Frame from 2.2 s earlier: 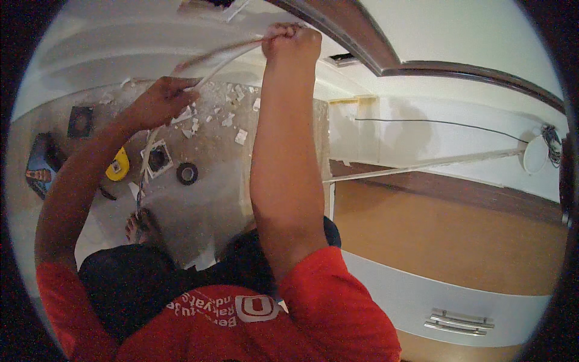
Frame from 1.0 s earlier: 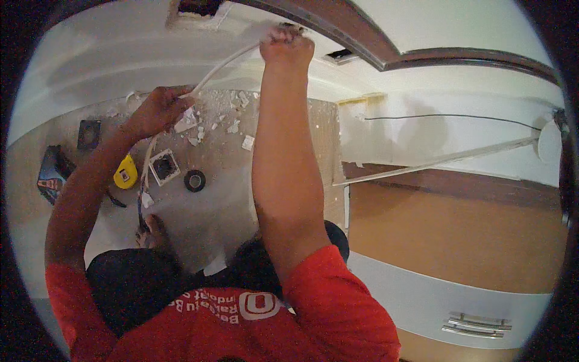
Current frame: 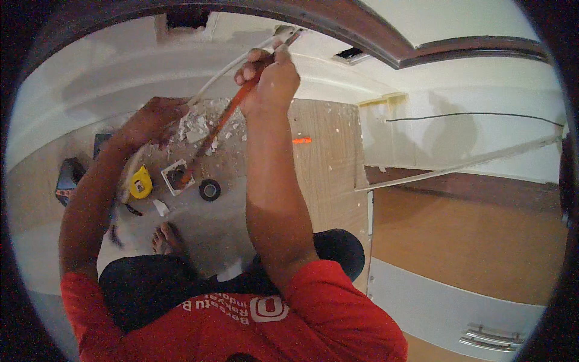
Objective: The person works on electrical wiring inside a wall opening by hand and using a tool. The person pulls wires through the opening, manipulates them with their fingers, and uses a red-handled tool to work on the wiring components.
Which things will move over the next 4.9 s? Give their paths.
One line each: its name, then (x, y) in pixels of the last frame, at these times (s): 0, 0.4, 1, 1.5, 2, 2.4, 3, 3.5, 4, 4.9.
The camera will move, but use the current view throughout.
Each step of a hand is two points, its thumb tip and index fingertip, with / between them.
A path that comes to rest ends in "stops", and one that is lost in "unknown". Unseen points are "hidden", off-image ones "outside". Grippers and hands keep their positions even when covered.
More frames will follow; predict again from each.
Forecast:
white electrical cable: (185, 106) (184, 107) (188, 104) (172, 113) (171, 99) (157, 91) (159, 75) (146, 80) (164, 95) (158, 99)
orange hacksaw blade: (233, 105) (234, 104) (236, 102) (237, 100) (231, 84) (256, 89) (229, 95) (265, 168) (283, 200) (283, 200)
left hand: (181, 112)/(184, 107) (183, 108)/(190, 107) (187, 132)/(190, 117) (188, 102)/(191, 113) (154, 101)/(175, 101) (137, 100)/(160, 79) (132, 50)/(146, 87) (127, 48)/(149, 96) (127, 52)/(158, 105) (127, 66)/(164, 71)
right hand: (282, 48)/(266, 43) (285, 38)/(279, 44) (286, 38)/(283, 47) (291, 37)/(285, 43) (287, 38)/(279, 45) (275, 40)/(271, 45) (271, 48)/(266, 49) (263, 139)/(267, 141) (337, 57)/(335, 53) (310, 45)/(313, 27)

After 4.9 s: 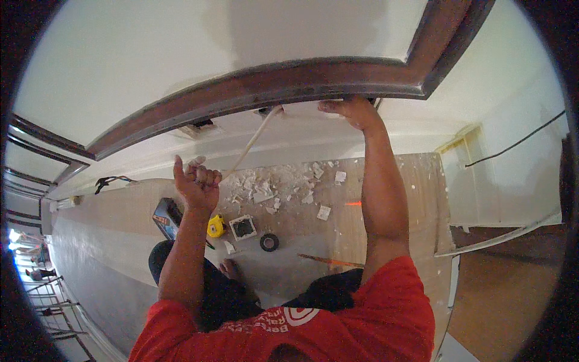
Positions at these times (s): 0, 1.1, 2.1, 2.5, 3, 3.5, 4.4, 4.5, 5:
white electrical cable: (197, 177) (188, 190) (210, 220) (202, 227) (308, 212) (329, 181) (320, 202) (318, 202) (309, 201)
left hand: (174, 158)/(197, 160) (157, 171)/(186, 174) (183, 198)/(210, 203) (170, 196)/(205, 199) (342, 213)/(332, 182) (289, 137)/(298, 137) (284, 137)/(303, 144) (279, 137)/(298, 143) (278, 138)/(295, 144)
right hand: (318, 109)/(326, 87) (351, 103)/(350, 94) (315, 110)/(328, 92) (322, 119)/(334, 119) (337, 157)/(325, 146) (327, 169)/(317, 145) (309, 130)/(312, 126) (313, 129)/(317, 128) (305, 124)/(312, 125)

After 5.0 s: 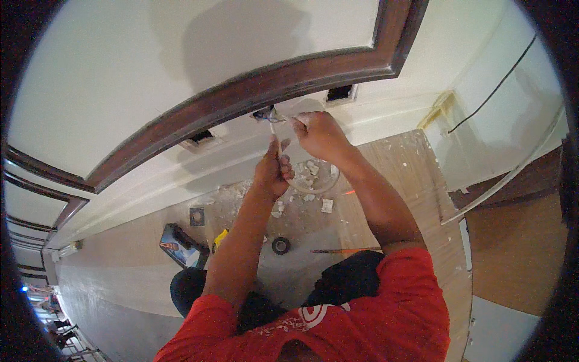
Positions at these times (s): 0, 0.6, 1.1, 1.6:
white electrical cable: (312, 192) (307, 186) (320, 190) (306, 162)
right hand: (295, 122)/(301, 122) (274, 128)/(282, 120) (305, 135)/(299, 122) (279, 125)/(282, 120)

